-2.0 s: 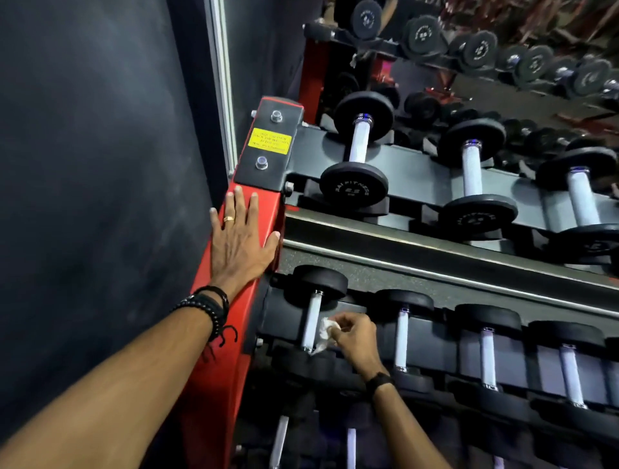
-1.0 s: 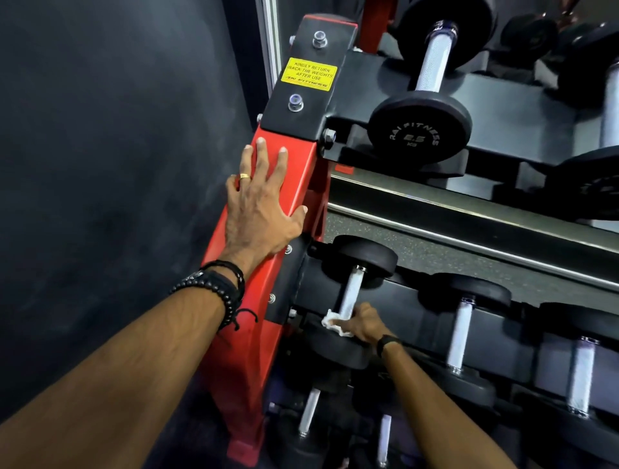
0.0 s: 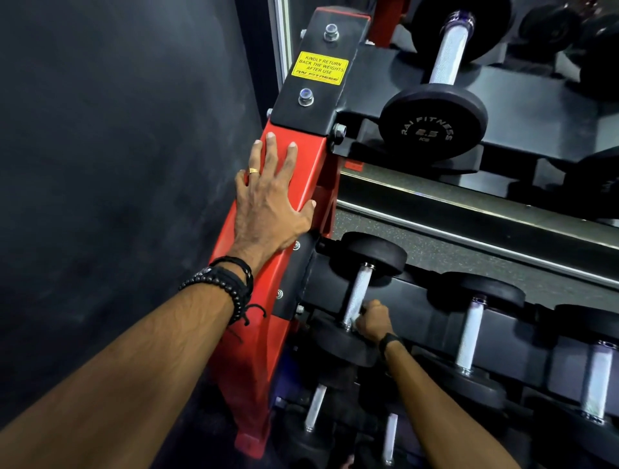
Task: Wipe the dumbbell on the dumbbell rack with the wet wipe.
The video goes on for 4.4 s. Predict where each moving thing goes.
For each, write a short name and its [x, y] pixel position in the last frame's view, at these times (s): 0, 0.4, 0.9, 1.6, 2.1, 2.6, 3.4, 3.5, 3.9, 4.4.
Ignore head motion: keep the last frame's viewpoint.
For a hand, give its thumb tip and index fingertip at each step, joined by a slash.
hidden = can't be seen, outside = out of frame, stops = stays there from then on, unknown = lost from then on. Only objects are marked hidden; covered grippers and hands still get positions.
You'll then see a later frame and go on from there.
white wet wipe: [341, 315] [341, 313] [345, 317] [361, 274] [370, 273] [373, 284] [348, 282] [350, 289] [354, 291] [361, 279]
right hand: [360, 320]/[360, 316] [342, 286]/[342, 303] [328, 306]/[333, 301] [369, 276]/[370, 279] [374, 276]/[372, 277] [369, 286]/[369, 286] [343, 273]/[346, 273] [338, 274]/[348, 277] [342, 282]/[349, 282] [356, 284]/[371, 290]

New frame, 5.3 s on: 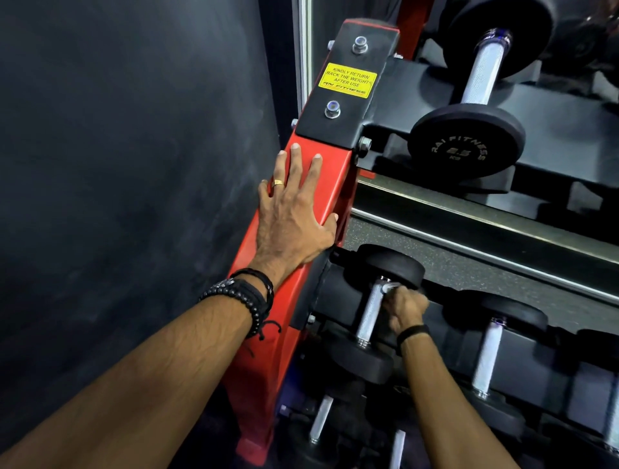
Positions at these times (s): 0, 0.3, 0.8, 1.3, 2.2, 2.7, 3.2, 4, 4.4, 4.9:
white wet wipe: [389, 288] [397, 291] [381, 284] [367, 277] [386, 284] [396, 289] [430, 322] [541, 439] [527, 397] [470, 383]
left hand: [331, 218]/[313, 155] [331, 218]/[313, 155] [332, 217]/[312, 155] [331, 217]/[312, 155] [331, 217]/[312, 156] [331, 220]/[313, 158] [334, 219]/[333, 193] [386, 372]/[377, 344] [393, 363]/[372, 341] [381, 342]/[375, 335]
right hand: [380, 286]/[390, 289] [382, 289]/[391, 289] [363, 283]/[369, 279] [359, 280]/[364, 289] [386, 288]/[387, 285] [398, 288]/[391, 295] [437, 315]/[444, 320] [553, 426]/[540, 429] [530, 395]/[534, 397] [469, 387]/[492, 381]

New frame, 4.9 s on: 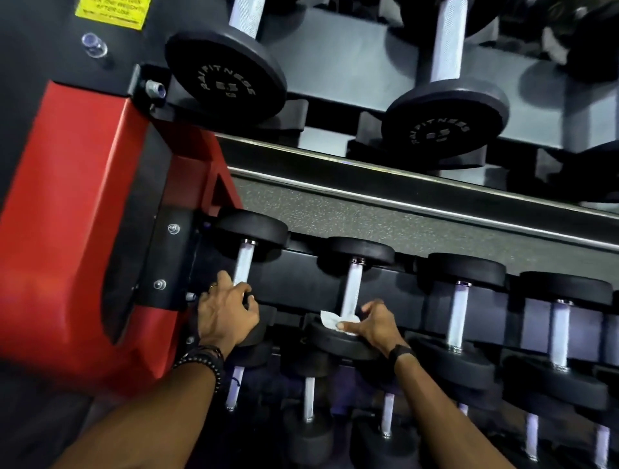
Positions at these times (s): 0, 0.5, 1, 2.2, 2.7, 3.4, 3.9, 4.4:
white wet wipe: [338, 322] [333, 322] [352, 328] [340, 324] [348, 266] [340, 292] [342, 283] [335, 289]
right hand: [335, 326]/[358, 315] [330, 324]/[349, 317] [361, 317]/[356, 315] [333, 323]/[343, 311] [357, 268]/[360, 273] [354, 301]/[344, 298] [332, 262]/[334, 269] [330, 296]/[343, 293]

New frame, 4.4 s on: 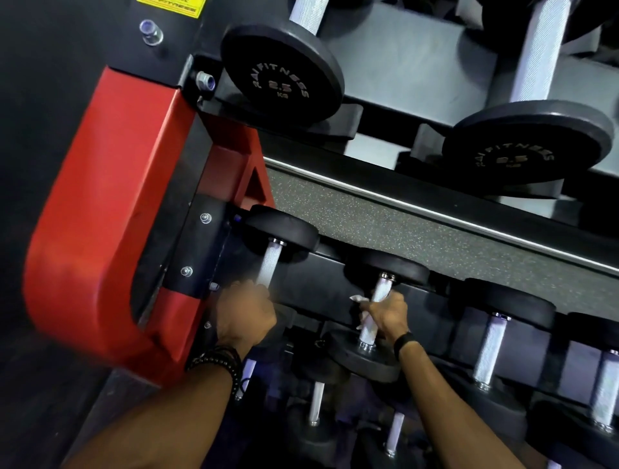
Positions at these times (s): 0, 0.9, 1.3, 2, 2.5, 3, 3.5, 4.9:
white wet wipe: [360, 302] [389, 303] [389, 293] [384, 286] [381, 281] [389, 284] hidden [554, 439]
left hand: [263, 305]/[263, 308] [264, 304]/[262, 310] [264, 304]/[262, 311] [264, 305]/[260, 311] [262, 306]/[260, 310] [262, 306]/[259, 311] [262, 306]/[258, 311] [397, 355]/[380, 338]
right hand: [354, 308]/[367, 308] [393, 301]/[387, 291] [388, 300]/[390, 284] [357, 282]/[370, 279] [390, 285]/[382, 284] [384, 288]/[384, 285] [372, 287]/[370, 286] [560, 440]/[559, 435]

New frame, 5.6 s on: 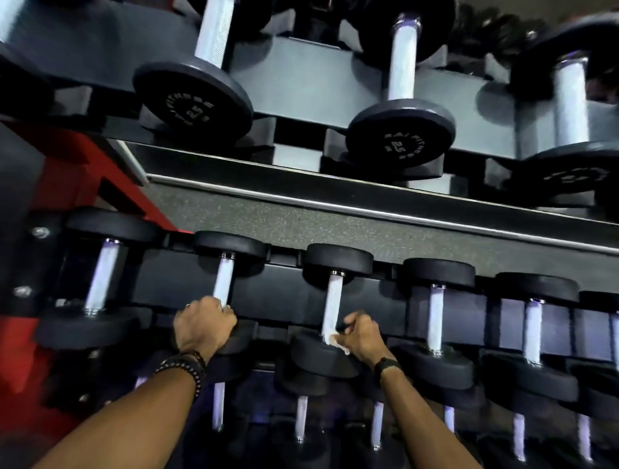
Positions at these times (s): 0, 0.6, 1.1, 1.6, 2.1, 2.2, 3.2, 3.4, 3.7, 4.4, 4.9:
white wet wipe: [339, 343] [320, 335] [338, 333] [319, 328] [318, 336] [317, 332] [328, 323] [328, 295] [326, 295] [320, 328] [333, 312]
right hand: [336, 339]/[345, 323] [318, 337]/[334, 328] [340, 337]/[339, 337] [310, 308]/[313, 319] [313, 331]/[323, 315] [318, 332]/[336, 317] [330, 309]/[320, 307] [321, 296]/[319, 296] [306, 282]/[315, 279] [325, 321]/[340, 322] [337, 311]/[329, 317]

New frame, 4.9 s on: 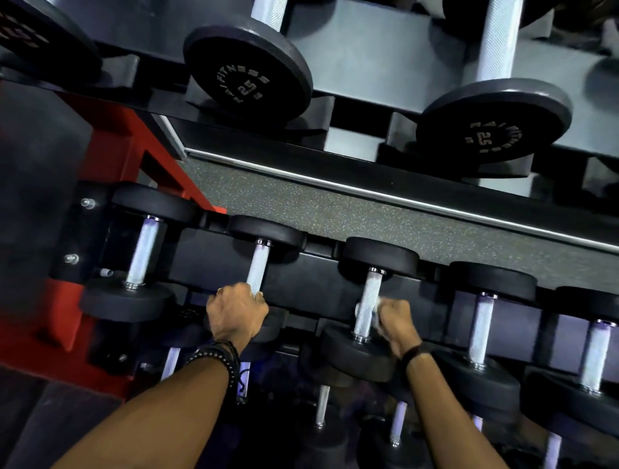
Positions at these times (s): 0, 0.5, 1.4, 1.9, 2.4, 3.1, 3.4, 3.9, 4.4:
white wet wipe: [368, 310] [379, 288] [378, 290] [375, 287] [372, 283] [385, 315] [392, 333] [528, 385] [529, 356]
left hand: [258, 292]/[246, 300] [259, 292]/[246, 299] [258, 292]/[245, 302] [258, 292]/[247, 302] [260, 292]/[249, 301] [258, 292]/[248, 300] [269, 304]/[266, 298] [401, 361]/[397, 336] [405, 342]/[379, 338]
right hand: [373, 310]/[364, 316] [374, 302]/[378, 289] [364, 285]/[370, 273] [347, 266]/[359, 273] [384, 283]/[377, 281] [355, 299]/[360, 313] [403, 347]/[394, 342] [537, 382]/[517, 391] [530, 355]/[536, 360]

